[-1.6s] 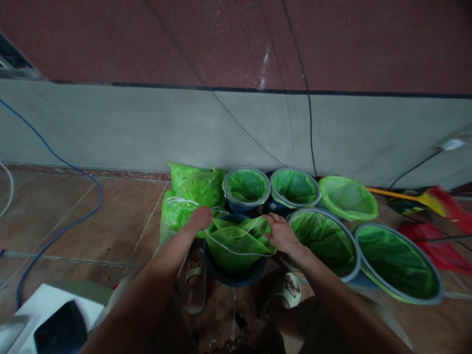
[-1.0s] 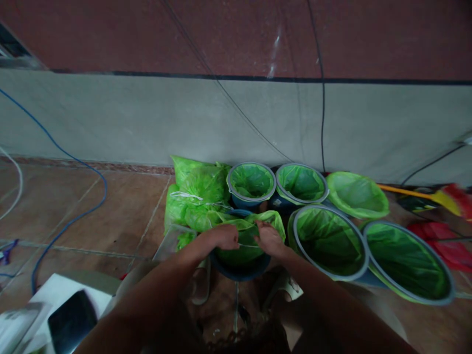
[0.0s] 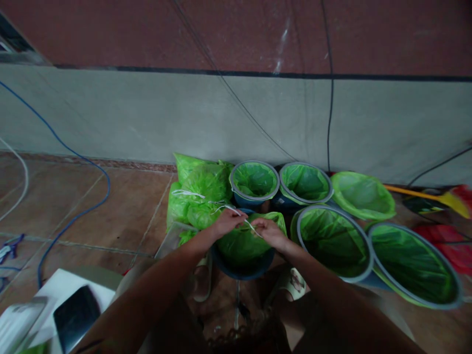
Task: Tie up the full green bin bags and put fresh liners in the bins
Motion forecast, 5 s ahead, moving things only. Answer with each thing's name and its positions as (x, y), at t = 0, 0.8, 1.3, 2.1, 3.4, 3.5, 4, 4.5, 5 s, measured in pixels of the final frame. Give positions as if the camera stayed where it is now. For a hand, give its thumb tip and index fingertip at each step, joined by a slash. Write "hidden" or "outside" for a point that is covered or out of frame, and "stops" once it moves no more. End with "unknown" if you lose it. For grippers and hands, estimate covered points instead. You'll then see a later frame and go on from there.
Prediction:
left hand: (247, 219)/(249, 220) (241, 234)/(238, 240) (243, 240)/(245, 245) (243, 235)/(241, 238) (253, 241)/(247, 233) (252, 240)/(246, 228) (252, 237)/(250, 235) (250, 218)/(249, 223) (247, 237)/(239, 244)
right hand: (255, 231)/(250, 227) (252, 226)/(250, 227) (254, 223)/(252, 224) (250, 230)/(250, 234) (250, 234)/(246, 229) (250, 234)/(247, 229) (251, 234)/(248, 231) (274, 220)/(276, 212) (282, 226)/(278, 220)

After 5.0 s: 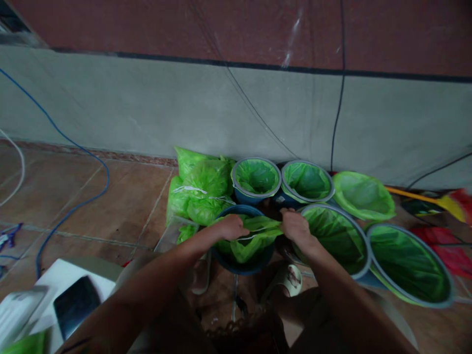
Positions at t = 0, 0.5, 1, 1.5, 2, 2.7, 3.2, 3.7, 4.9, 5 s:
left hand: (249, 233)/(240, 240) (252, 246)/(243, 251) (250, 235)/(241, 241) (249, 236)/(240, 242) (249, 228)/(239, 236) (248, 229)/(241, 235) (256, 222)/(250, 223) (266, 195)/(266, 200) (271, 227)/(275, 234) (275, 232)/(278, 238)
right hand: (283, 223)/(280, 217) (266, 225)/(263, 227) (261, 215)/(257, 214) (265, 216)/(262, 214) (276, 205)/(272, 202) (278, 212)/(274, 210) (272, 209)/(268, 210) (295, 187)/(292, 189) (283, 189)/(278, 184) (284, 188)/(279, 183)

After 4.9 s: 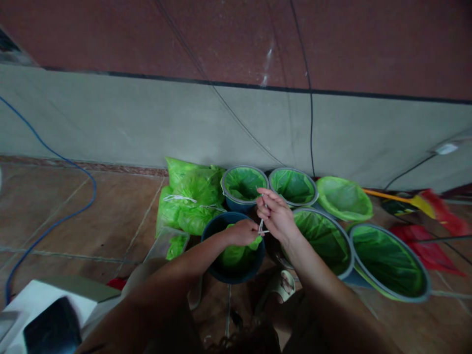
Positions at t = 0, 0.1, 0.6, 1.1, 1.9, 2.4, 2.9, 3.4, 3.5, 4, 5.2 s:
left hand: (257, 233)/(262, 239) (261, 238)/(264, 244) (245, 216)/(247, 222) (247, 221)/(254, 224) (249, 217)/(249, 222) (250, 215)/(249, 219) (244, 221)/(245, 224) (249, 211)/(248, 219) (251, 209)/(247, 218) (255, 221)/(252, 223) (245, 220)/(250, 221)
right hand: (263, 196)/(260, 192) (264, 194)/(261, 190) (251, 222)/(251, 230) (247, 220)/(246, 219) (265, 211)/(262, 212) (255, 207)/(256, 217) (258, 210)/(261, 218) (252, 213)/(254, 216) (252, 212)/(253, 215) (251, 215)/(251, 212) (248, 224)/(249, 227)

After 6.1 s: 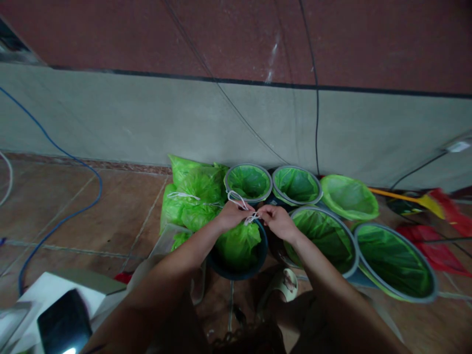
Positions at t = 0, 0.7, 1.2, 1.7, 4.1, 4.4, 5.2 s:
full green drawstring bin bag: (240, 242) (236, 240) (234, 248) (234, 252) (208, 163) stops
empty green bin liner: (180, 241) (180, 241) (180, 241) (180, 241) hidden (183, 247) (169, 222)
left hand: (255, 214)/(255, 215) (228, 216)/(224, 199) (225, 209)/(221, 205) (218, 204)/(214, 199) (159, 185)/(166, 183) (169, 250)/(169, 246) (119, 219)/(128, 219)
right hand: (257, 213)/(256, 219) (256, 230)/(255, 212) (223, 246)/(223, 239) (235, 242)/(234, 236) unknown

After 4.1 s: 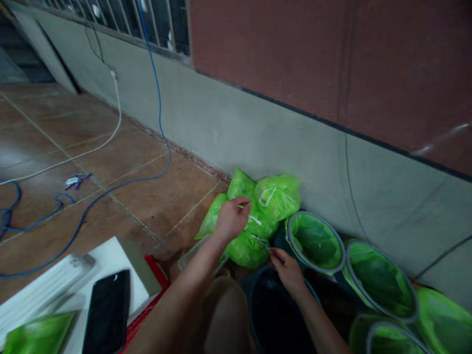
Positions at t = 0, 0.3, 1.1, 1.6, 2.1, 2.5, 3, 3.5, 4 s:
empty green bin liner: hidden (212, 259) (230, 252) outside hidden hidden hidden hidden hidden
dark blue round bin: (282, 310) (282, 310) (282, 310) (282, 310) (282, 310) outside hidden hidden hidden
left hand: (249, 210)/(252, 207) (206, 262)/(206, 256) (208, 232)/(210, 232) (227, 250)/(218, 250) outside/(266, 304) outside unknown

